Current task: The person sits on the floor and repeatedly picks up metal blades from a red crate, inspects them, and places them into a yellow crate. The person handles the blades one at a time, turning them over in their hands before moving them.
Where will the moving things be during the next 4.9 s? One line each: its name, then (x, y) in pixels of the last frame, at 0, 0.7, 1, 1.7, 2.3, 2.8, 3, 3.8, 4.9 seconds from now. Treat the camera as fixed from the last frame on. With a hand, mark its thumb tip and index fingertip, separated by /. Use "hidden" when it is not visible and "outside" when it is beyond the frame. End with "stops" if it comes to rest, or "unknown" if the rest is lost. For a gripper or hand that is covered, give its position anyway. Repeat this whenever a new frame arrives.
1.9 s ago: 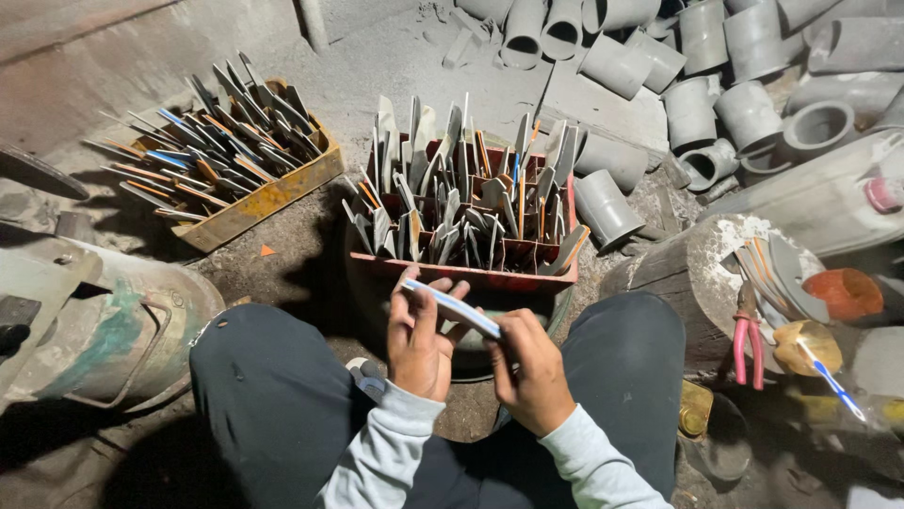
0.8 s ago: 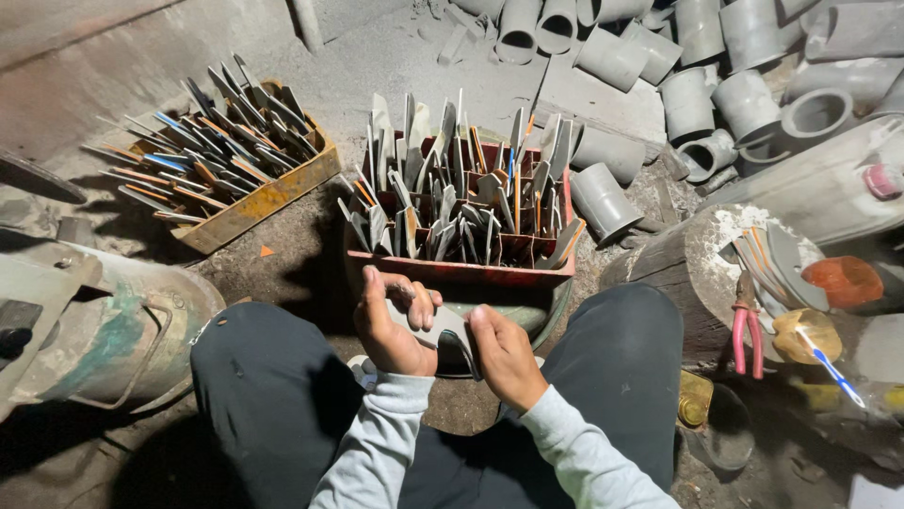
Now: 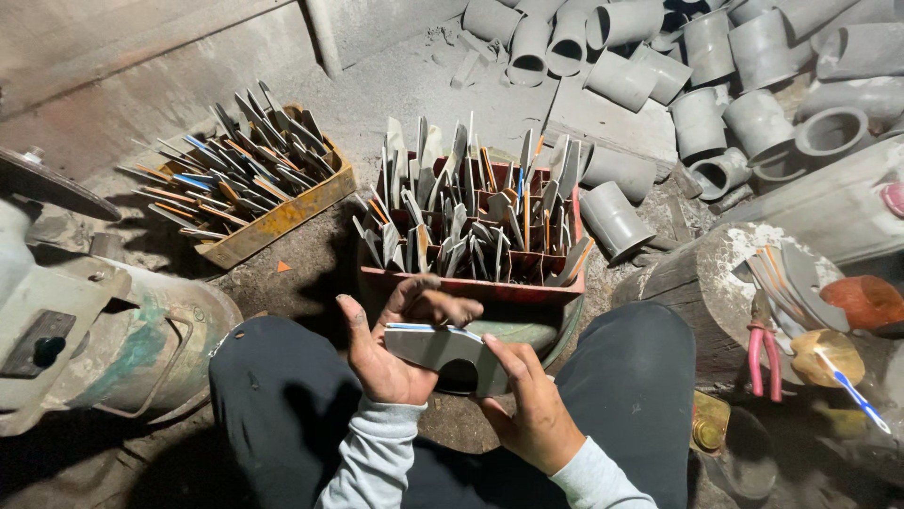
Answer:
grey curved blade stack with blue edge: (446, 348) (457, 339) (452, 355) (516, 345) (548, 248) (536, 259) stops
left hand: (333, 298)/(434, 281) (348, 308)/(414, 350) (350, 287)/(414, 348) (440, 251)/(446, 260) (453, 294)/(446, 292) (454, 300)/(445, 295) (452, 299)/(444, 295) (453, 301)/(445, 296) (462, 308)/(455, 301)
right hand: (480, 403)/(488, 331) (496, 308)/(494, 341) (476, 323)/(472, 364) (526, 345)/(515, 338) (540, 264)/(555, 255) (541, 279)/(547, 285) (486, 317)/(494, 330) (476, 326)/(490, 333) (497, 300)/(516, 270)

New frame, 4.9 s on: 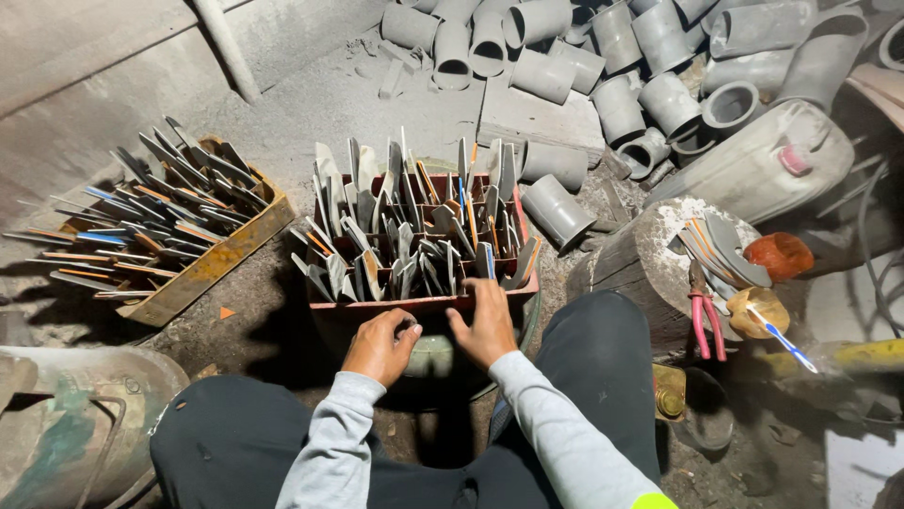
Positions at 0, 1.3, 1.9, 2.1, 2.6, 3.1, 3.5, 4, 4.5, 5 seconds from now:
bunch of grey curved blades: hidden (451, 258) (452, 236) (459, 229) (434, 331) (425, 328) (429, 338) (447, 326) (441, 324) (457, 327)
left hand: (419, 328)/(410, 320) (415, 316)/(409, 308) (412, 310)/(415, 307) (401, 296)/(397, 273) (415, 302)/(413, 276) (401, 298)/(408, 282) (389, 296)/(400, 286) (402, 297)/(389, 295) (400, 295)/(405, 297) (387, 294)/(389, 291)
right hand: (453, 312)/(467, 280) (448, 262)/(471, 238) (451, 227)/(464, 213) (457, 219)/(467, 197) (424, 332)/(428, 303) (443, 345)/(443, 317) (479, 314)/(475, 294) (470, 344)/(468, 308) (467, 354)/(454, 308) (467, 346)/(465, 315)

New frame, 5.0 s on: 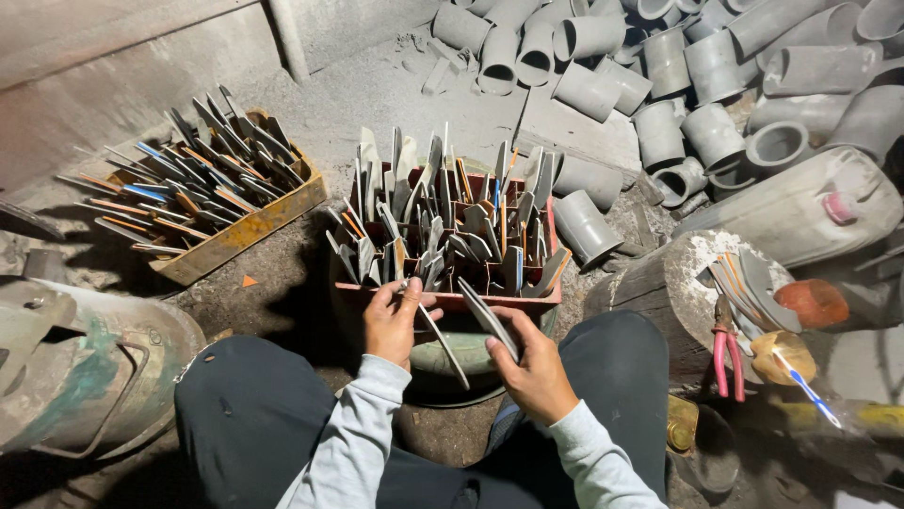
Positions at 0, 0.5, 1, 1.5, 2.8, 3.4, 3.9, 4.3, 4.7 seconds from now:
bunch of grey curved blades: (480, 322) (457, 331) (463, 312) (469, 333) (467, 343) (462, 337) (464, 339) stops
left hand: (416, 281)/(417, 279) (417, 287)/(427, 293) (454, 300)/(434, 283) (446, 301)/(452, 288) (429, 295)/(446, 284) (432, 296)/(444, 283) (434, 299)/(442, 286) (418, 290)/(432, 284) (420, 292)/(436, 283)
right hand: (489, 342)/(491, 312) (479, 364)/(479, 311) (488, 352)/(487, 304) (492, 348)/(476, 328) (511, 401)/(483, 341) (490, 384)/(496, 341) (479, 378)/(491, 349) (502, 391)/(488, 352) (508, 398)/(495, 344)

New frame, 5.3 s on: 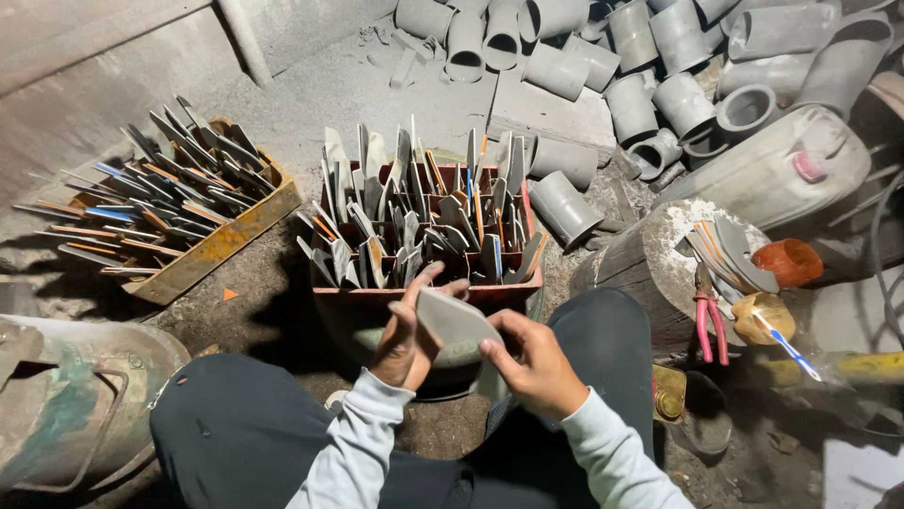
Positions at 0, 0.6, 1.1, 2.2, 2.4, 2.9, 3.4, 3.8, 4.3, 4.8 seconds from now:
bunch of grey curved blades: (460, 329) (444, 359) (438, 353) (458, 345) (458, 345) (461, 345) (454, 340) (435, 368) (439, 382) (478, 312)
left hand: (398, 315)/(435, 273) (380, 278)/(408, 329) (373, 281)/(400, 325) (384, 286)/(409, 319) (381, 288)/(406, 320) (402, 294)/(418, 320) (397, 291)/(420, 308) (364, 288)/(401, 306) (385, 303)/(416, 318) (390, 293)/(417, 286)
right hand: (482, 348)/(482, 337) (475, 327)/(450, 355) (472, 348)/(452, 360) (492, 368)/(478, 352) (468, 396)/(491, 338) (478, 370)/(504, 358) (476, 368)/(484, 356) (448, 388)/(456, 361) (457, 382)/(450, 365) (489, 340)/(495, 316)

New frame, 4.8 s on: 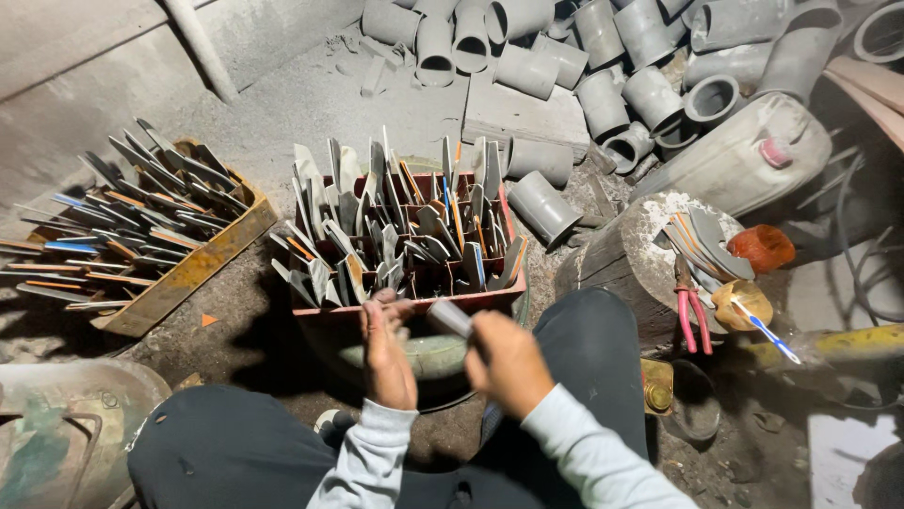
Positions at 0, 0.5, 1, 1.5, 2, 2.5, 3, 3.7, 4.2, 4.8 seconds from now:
bunch of grey curved blades: (455, 321) (498, 243) (468, 251) (429, 271) stops
bunch of grey curved blades: (388, 274) (388, 274) (388, 274) (388, 274) (388, 274) (379, 235) (419, 283) (417, 335) (429, 331) (423, 346)
left hand: (364, 309)/(392, 299) (380, 304)/(389, 308) (389, 308)/(394, 311) (382, 310)/(377, 308) (393, 293)/(375, 284) (384, 237)/(364, 239) (338, 270)/(350, 276) (374, 301)/(387, 294) (369, 305)/(384, 301) (375, 307)/(394, 304)
right hand: (469, 348)/(473, 323) (497, 263)/(509, 255) (471, 268)/(486, 265) (441, 296)/(447, 285) (446, 324)/(448, 318) (387, 300)/(397, 257) (426, 312)/(434, 318) (424, 345)/(429, 346) (445, 321)/(454, 326) (443, 354)/(437, 331)

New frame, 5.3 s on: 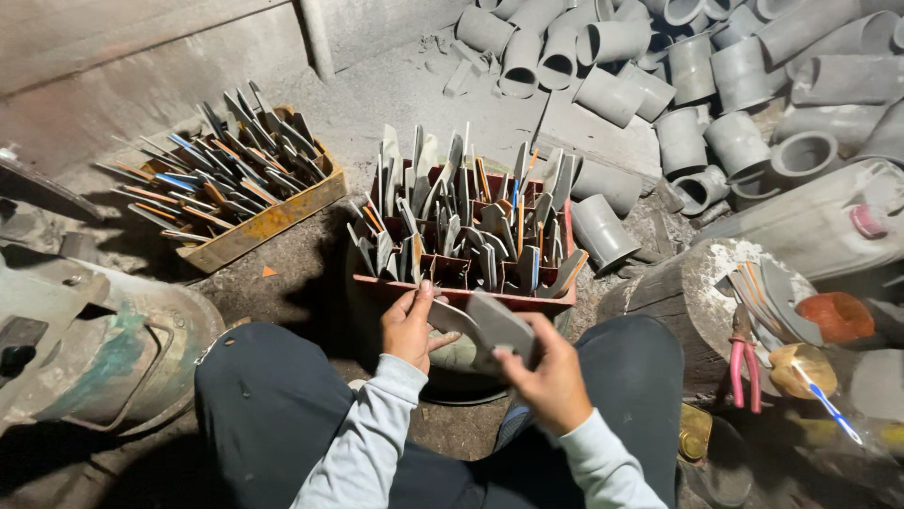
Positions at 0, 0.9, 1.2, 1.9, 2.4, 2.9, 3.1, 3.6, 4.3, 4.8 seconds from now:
bunch of grey curved blades: (487, 327) (481, 329) (484, 326) (465, 325) (469, 336) (469, 340) (467, 338) (458, 333) (495, 326) (465, 354)
left hand: (424, 284)/(439, 293) (470, 310)/(465, 302) (458, 306)/(458, 291) (454, 301)/(462, 282) (437, 290)/(446, 274) (434, 291)/(444, 280) (433, 290)/(440, 280) (435, 297)/(435, 287) (373, 284)/(426, 254) (391, 277)/(437, 318)
right hand: (501, 349)/(506, 322) (493, 354)/(494, 319) (494, 357)/(495, 313) (487, 357)/(474, 322) (512, 368)/(489, 328) (497, 402)/(491, 335) (491, 385)/(503, 335) (483, 376)/(491, 343) (512, 340)/(514, 339) (499, 332)/(477, 362)

